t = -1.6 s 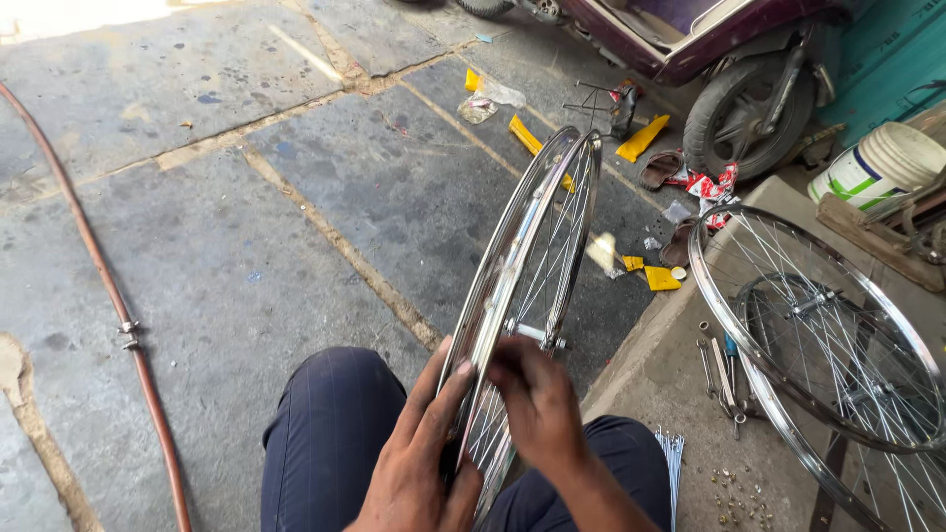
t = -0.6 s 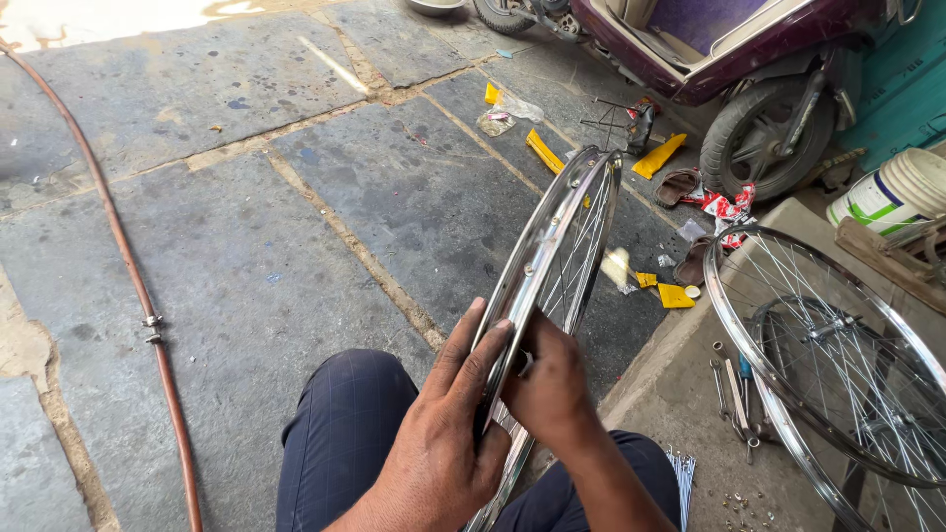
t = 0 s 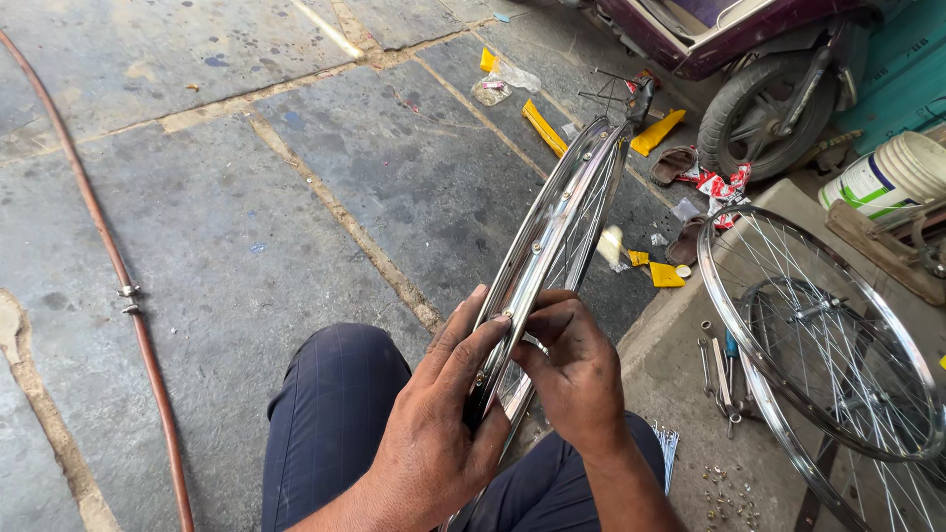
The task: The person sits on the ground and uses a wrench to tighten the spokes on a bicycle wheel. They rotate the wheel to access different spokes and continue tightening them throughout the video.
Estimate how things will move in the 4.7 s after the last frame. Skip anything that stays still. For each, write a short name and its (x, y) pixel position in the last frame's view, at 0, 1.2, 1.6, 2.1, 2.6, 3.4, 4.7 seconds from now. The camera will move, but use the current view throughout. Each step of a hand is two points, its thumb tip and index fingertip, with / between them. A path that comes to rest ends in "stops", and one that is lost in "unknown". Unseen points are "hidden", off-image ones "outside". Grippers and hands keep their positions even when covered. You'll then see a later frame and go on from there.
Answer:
small metal spoke wrench: (532, 343) (538, 350) (524, 344) (568, 339) (536, 335) (530, 325) hidden
left hand: (488, 412)/(499, 320) (487, 429)/(497, 340) (483, 426)/(495, 337) (487, 461)/(479, 385) (489, 414)/(505, 312) (481, 403)/(509, 314) (485, 404)/(499, 308)
right hand: (510, 349)/(524, 322) (510, 337)/(541, 309) (512, 356)/(500, 315) (545, 311)/(556, 298) (547, 315)/(535, 300) (510, 316)/(513, 292) (485, 301)/(494, 283)

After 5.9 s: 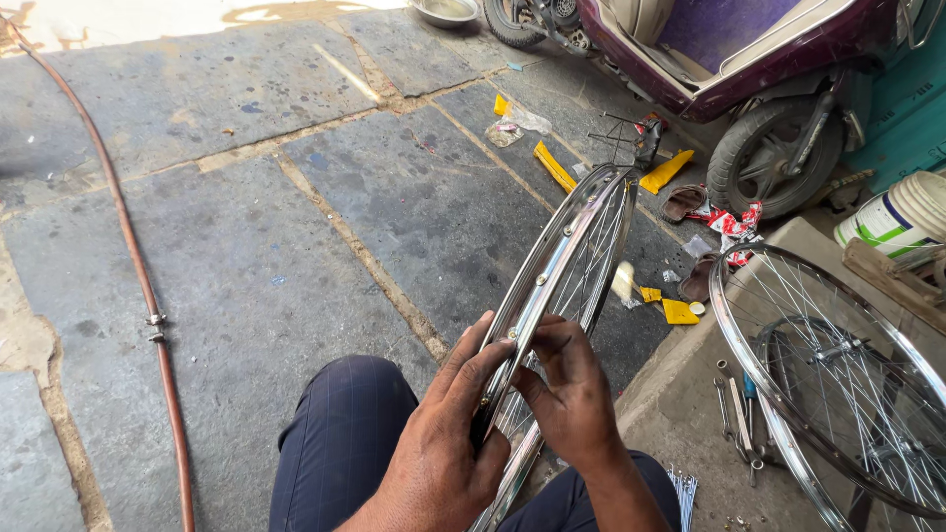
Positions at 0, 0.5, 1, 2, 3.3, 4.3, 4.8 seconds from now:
chrome spoked bicycle wheel: (544, 337) (543, 340) (543, 334) (543, 357) (540, 338) (531, 329) (531, 329)
left hand: (488, 440)/(506, 347) (483, 446)/(502, 349) (488, 435)/(502, 345) (480, 460)/(501, 352) (503, 440)/(505, 357) (495, 449)/(500, 363) (486, 456)/(498, 367)
right hand: (514, 372)/(524, 340) (501, 362)/(504, 320) (535, 323)/(534, 306) (515, 373)/(549, 351) (525, 348)/(561, 328) (513, 339)/(533, 328) (532, 349)/(553, 329)

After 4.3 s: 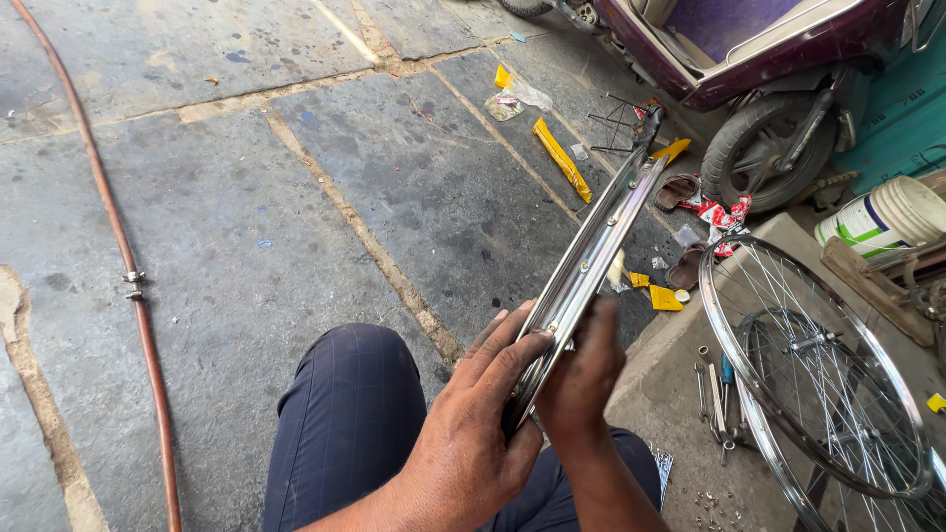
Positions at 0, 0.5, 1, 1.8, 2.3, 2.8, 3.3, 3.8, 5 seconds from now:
left hand: (531, 423)/(542, 339) (521, 429)/(538, 343) (508, 430)/(531, 340) (520, 429)/(530, 348) (507, 424)/(510, 325) (504, 447)/(520, 361) (532, 417)/(549, 327) (521, 408)/(544, 320) (517, 415)/(531, 331)
right hand: (544, 318)/(566, 308) (559, 329)/(583, 310) (542, 342)/(576, 331) (542, 322)/(554, 313) (541, 345)/(552, 303) (578, 344)/(586, 337) (556, 360)/(566, 343) (542, 340)/(574, 310) (536, 353)/(552, 317)

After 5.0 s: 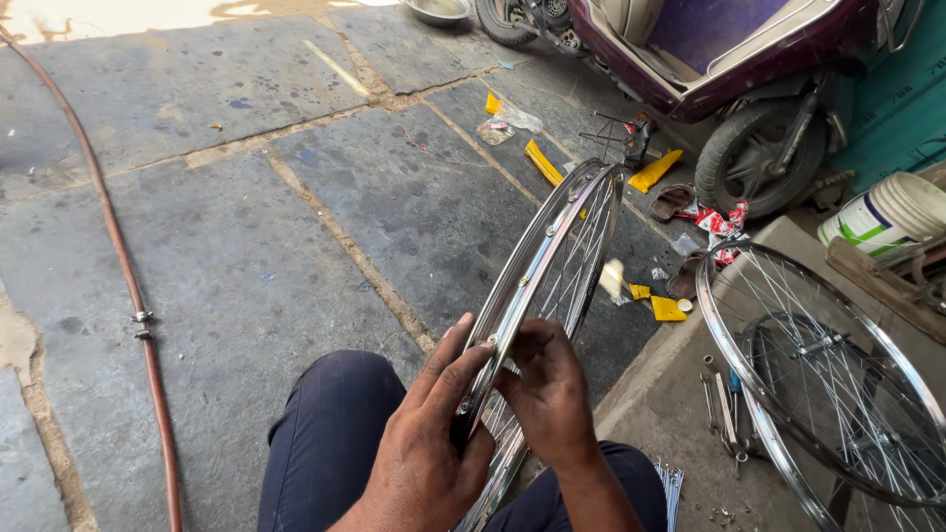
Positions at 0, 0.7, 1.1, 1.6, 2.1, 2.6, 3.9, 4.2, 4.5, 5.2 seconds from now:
chrome spoked bicycle wheel: (526, 340) (525, 338) (523, 335) (520, 334) (525, 332) (527, 344) (522, 352) (534, 357) (550, 366) (547, 406)
small metal spoke wrench: (511, 365) (511, 363) (506, 366) (502, 358) (508, 353) (508, 376) (504, 372) (520, 380) (536, 388) (530, 393)
left hand: (474, 435)/(485, 350) (470, 436)/(485, 355) (467, 435)/(484, 360) (464, 430)/(479, 349) (465, 438)/(481, 349) (473, 475)/(463, 407) (462, 458)/(480, 349) (478, 461)/(494, 355) (483, 479)/(508, 360) (484, 505)/(502, 401)
right hand: (493, 372)/(507, 336) (484, 345)/(512, 315) (490, 376)/(503, 341) (493, 368)/(486, 331) (497, 364)/(499, 341) (505, 399)/(516, 376) (488, 388)/(503, 357) (491, 362)/(502, 344) (509, 361)/(540, 343) (504, 383)/(514, 361)

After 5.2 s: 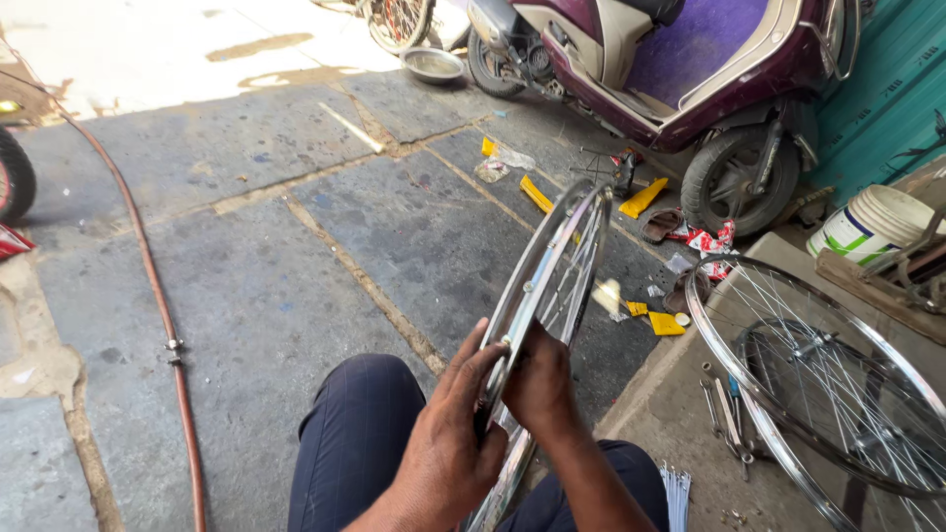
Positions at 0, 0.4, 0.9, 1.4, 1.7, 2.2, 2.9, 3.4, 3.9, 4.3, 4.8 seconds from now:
chrome spoked bicycle wheel: (535, 347) (523, 317) (512, 303) (504, 304) (499, 304) (496, 306) (508, 314) (519, 326) (521, 320) stops
small metal spoke wrench: (524, 350) (521, 353) (513, 344) (507, 343) (500, 356) (499, 354) (526, 324) (546, 302) (510, 332) stops
left hand: (486, 433)/(497, 344) (478, 421)/(488, 337) (480, 411)/(481, 334) (468, 419)/(475, 338) (461, 416)/(468, 334) (461, 417)/(466, 337) (466, 455)/(461, 394) (475, 399)/(483, 308) (471, 401)/(484, 309) (467, 395)/(482, 311) (467, 406)/(480, 311)
right hand: (502, 345)/(509, 325) (498, 337)/(522, 318) (498, 345)/(513, 325) (489, 341)/(495, 311) (479, 348)/(495, 328) (477, 355)/(470, 317) (507, 352)/(498, 323) (528, 308)/(545, 297) (499, 336)/(511, 315) (487, 341)/(499, 312) (490, 334)/(505, 305)

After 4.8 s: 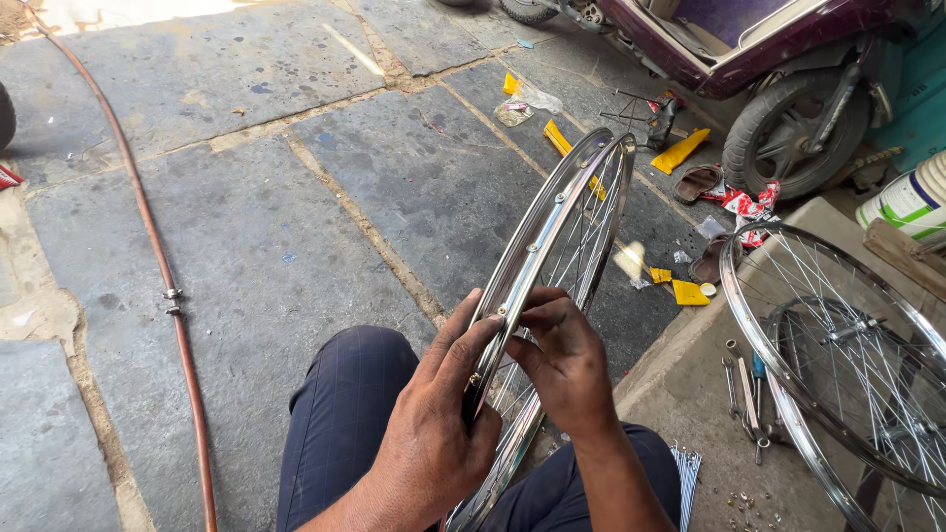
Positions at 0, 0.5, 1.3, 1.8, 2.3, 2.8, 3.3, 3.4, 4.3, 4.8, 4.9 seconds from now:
small metal spoke wrench: (523, 334) (525, 339) (524, 339) (523, 339) (513, 337) (525, 339) (515, 335) (521, 327) (520, 327) (539, 325) (546, 324)
left hand: (473, 422)/(493, 314) (478, 423)/(500, 328) (475, 425)/(493, 328) (480, 418)/(499, 321) (469, 415)/(484, 324) (473, 424)/(491, 324) (467, 417)/(485, 320) (463, 420)/(484, 323) (462, 420)/(483, 322) (472, 435)/(467, 350) (469, 444)/(462, 365)
right hand: (503, 339)/(522, 306) (509, 349)/(525, 319) (484, 318)/(486, 286) (496, 322)/(514, 293) (483, 325)/(481, 285) (501, 340)/(513, 299) (496, 343)/(487, 297) (502, 332)/(503, 297) (501, 343)/(489, 294) (506, 308)/(515, 293) (510, 305)/(525, 294)

